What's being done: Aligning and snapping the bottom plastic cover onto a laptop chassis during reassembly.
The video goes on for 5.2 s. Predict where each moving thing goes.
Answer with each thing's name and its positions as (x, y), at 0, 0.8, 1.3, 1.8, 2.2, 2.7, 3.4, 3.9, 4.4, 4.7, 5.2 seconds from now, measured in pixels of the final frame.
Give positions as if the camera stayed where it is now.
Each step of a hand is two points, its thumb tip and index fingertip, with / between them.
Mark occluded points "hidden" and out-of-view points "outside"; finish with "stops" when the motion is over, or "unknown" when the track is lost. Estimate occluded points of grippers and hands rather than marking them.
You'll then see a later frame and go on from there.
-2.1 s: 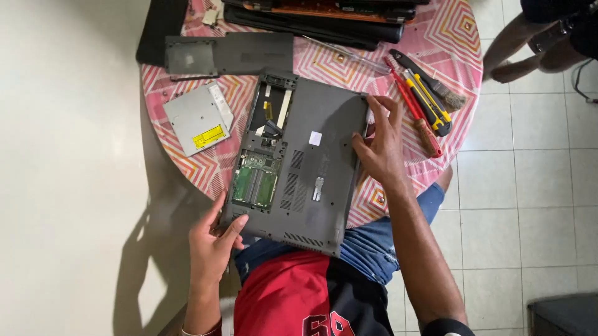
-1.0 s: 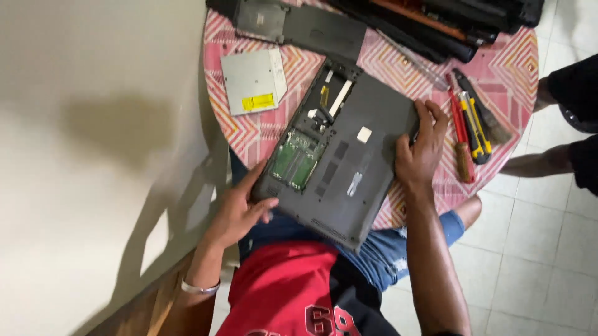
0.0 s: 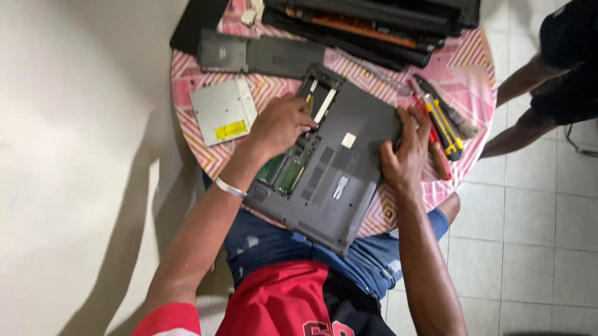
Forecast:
dark gray laptop bottom cover: (325, 159) (326, 155) (324, 147) (305, 144) (300, 146) (301, 144) (301, 144) (300, 144) (320, 147) stops
laptop chassis with green motherboard: (323, 157) (324, 153) (322, 146) (303, 143) (299, 145) (299, 144) (299, 143) (298, 144) (318, 146) stops
left hand: (309, 127)/(309, 132) (232, 170)/(236, 159) (244, 180)/(239, 176) (249, 178)/(245, 172) (253, 179)/(241, 171) (252, 180)/(240, 171) (253, 181)/(242, 174) (259, 182)/(238, 178) (248, 175)/(239, 168) (248, 176)/(237, 171) (246, 170)/(238, 164)
right hand: (385, 145)/(399, 107) (391, 144)/(396, 107) (391, 137)/(399, 107) (289, 230)/(289, 189) (294, 229)/(286, 210) (291, 227)/(285, 217) (294, 225)/(289, 222) (299, 226)/(297, 220) (338, 225)/(350, 204) (337, 223)/(346, 207) (337, 215)/(346, 204)

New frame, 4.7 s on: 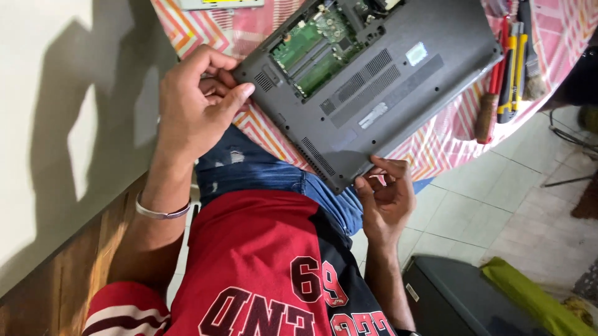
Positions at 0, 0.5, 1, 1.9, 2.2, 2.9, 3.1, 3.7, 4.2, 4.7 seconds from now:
dark gray laptop bottom cover: (366, 70) (370, 67) (381, 66) (374, 69) (370, 69) (376, 66) (375, 64) stops
laptop chassis with green motherboard: (364, 68) (369, 67) (380, 65) (372, 69) (369, 69) (374, 66) (372, 64) stops
left hand: (252, 86)/(236, 73) (251, 75)/(238, 61) (257, 76)/(238, 62) (251, 94)/(232, 87) (259, 82)/(235, 94) (263, 96)/(245, 100) (265, 95)/(246, 83) (266, 123)/(251, 75) (259, 113)/(245, 76) (262, 108)/(249, 69)
right hand: (360, 179)/(374, 160) (363, 170)/(377, 158) (376, 162)/(396, 150) (375, 160)/(402, 145) (374, 161)/(403, 142) (378, 153)/(435, 126) (378, 155)/(436, 126) (376, 157)/(429, 130) (378, 158)/(428, 129) (383, 155)/(417, 135)

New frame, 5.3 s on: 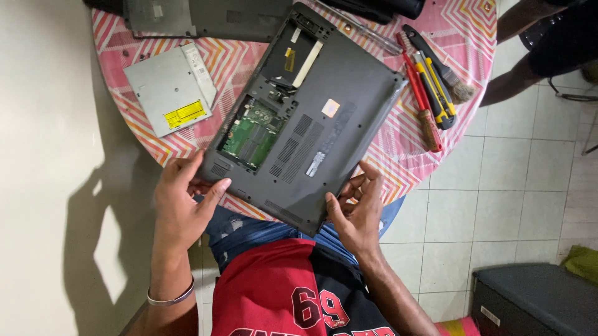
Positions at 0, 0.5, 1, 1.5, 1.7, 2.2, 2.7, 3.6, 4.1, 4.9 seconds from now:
dark gray laptop bottom cover: (303, 119) (296, 118) (309, 126) (294, 127) (296, 123) (300, 126) (312, 121) (298, 135) stops
laptop chassis with green motherboard: (301, 119) (291, 119) (304, 125) (297, 123) (302, 118) (309, 120) (318, 116) (306, 128) (306, 130) (306, 133)
red screwdriver: (427, 121) (434, 93) (431, 129) (383, 161) stops
left hand: (226, 181)/(203, 151) (216, 179)/(186, 154) (231, 166)/(199, 138) (222, 148)/(201, 120) (217, 147)/(199, 125) (228, 167)/(207, 143) (247, 205)/(238, 187) (240, 202)/(230, 203) (241, 200)/(235, 199) (238, 210)/(222, 188)
right hand: (332, 195)/(362, 164) (428, 127)/(430, 97) (405, 146)/(411, 114) (390, 170)/(395, 143) (387, 158)/(393, 143) (383, 139)/(397, 134) (385, 143)/(390, 126) (385, 148)/(384, 131) (387, 149)/(385, 130) (392, 145)/(390, 127)

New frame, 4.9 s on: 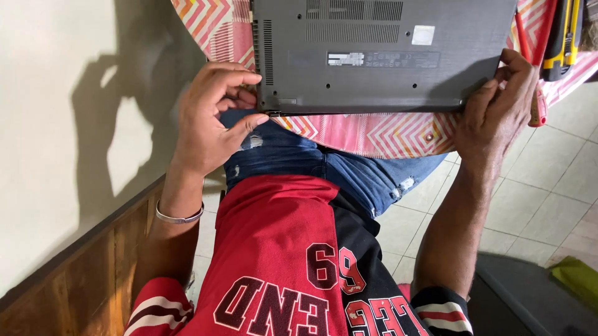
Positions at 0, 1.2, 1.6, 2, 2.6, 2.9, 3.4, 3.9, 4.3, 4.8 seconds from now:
dark gray laptop bottom cover: (381, 35) (382, 41) (389, 38) (390, 16) (387, 15) (391, 12) (386, 11) (383, 16) outside (410, 25)
laptop chassis with green motherboard: (381, 39) hidden hidden (380, 20) stops
left hand: (271, 117)/(257, 81) (262, 120)/(257, 80) (265, 121)/(260, 82) (256, 109)/(249, 63) outside outside outside outside outside (262, 32)/outside
right hand: (499, 82)/(505, 55) (489, 83)/(508, 52) (503, 82)/(522, 53) (516, 66)/(528, 44) (521, 63)/(524, 40) (529, 66)/(532, 42) (505, 71)/(523, 40) (528, 52)/(521, 41) (549, 72)/(553, 50) (534, 88)/(540, 69)

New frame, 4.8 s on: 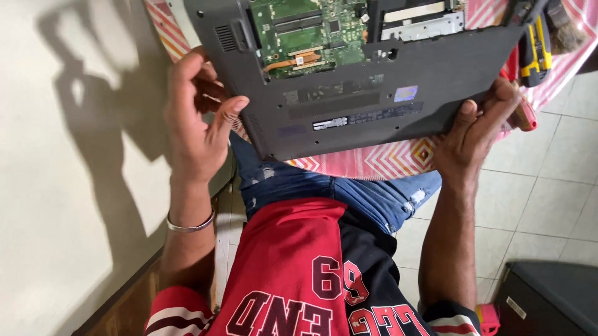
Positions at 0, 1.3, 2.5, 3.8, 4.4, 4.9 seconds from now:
dark gray laptop bottom cover: (355, 75) (369, 99) (411, 180) (393, 122) (374, 55) (366, 41)
left hand: (242, 100)/(209, 61) (278, 151)/(264, 139) (261, 144)/(263, 149) (272, 161)/(263, 151) (277, 155)/(251, 145) (271, 147)/(253, 131)
right hand: (475, 105)/(485, 86) (431, 138)/(497, 78) (475, 120)/(473, 107) (451, 147)/(473, 128) (444, 140)/(478, 105) (441, 135)/(466, 64)

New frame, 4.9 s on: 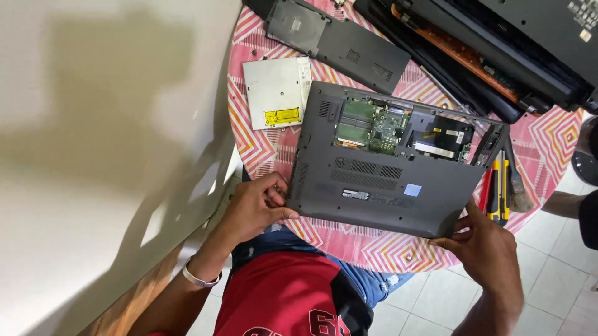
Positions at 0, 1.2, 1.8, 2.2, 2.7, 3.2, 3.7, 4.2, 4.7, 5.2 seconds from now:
dark gray laptop bottom cover: (392, 161) (374, 163) (367, 164) (370, 165) (370, 166) (380, 170) (381, 175) (381, 173) (385, 172) (385, 170)
left hand: (299, 218)/(285, 199) (295, 211)/(284, 199) (289, 207)/(282, 201) (293, 220)/(285, 205) (295, 217)/(283, 210) (294, 213)/(282, 209) stops
right hand: (429, 244)/(455, 198) (427, 227)/(451, 182) (421, 229)/(446, 184) (402, 245)/(448, 184) (388, 242)/(439, 189) (393, 238)/(444, 196) (401, 241)/(440, 205) (404, 240)/(442, 210) (413, 239)/(445, 213) (412, 238)/(443, 213)

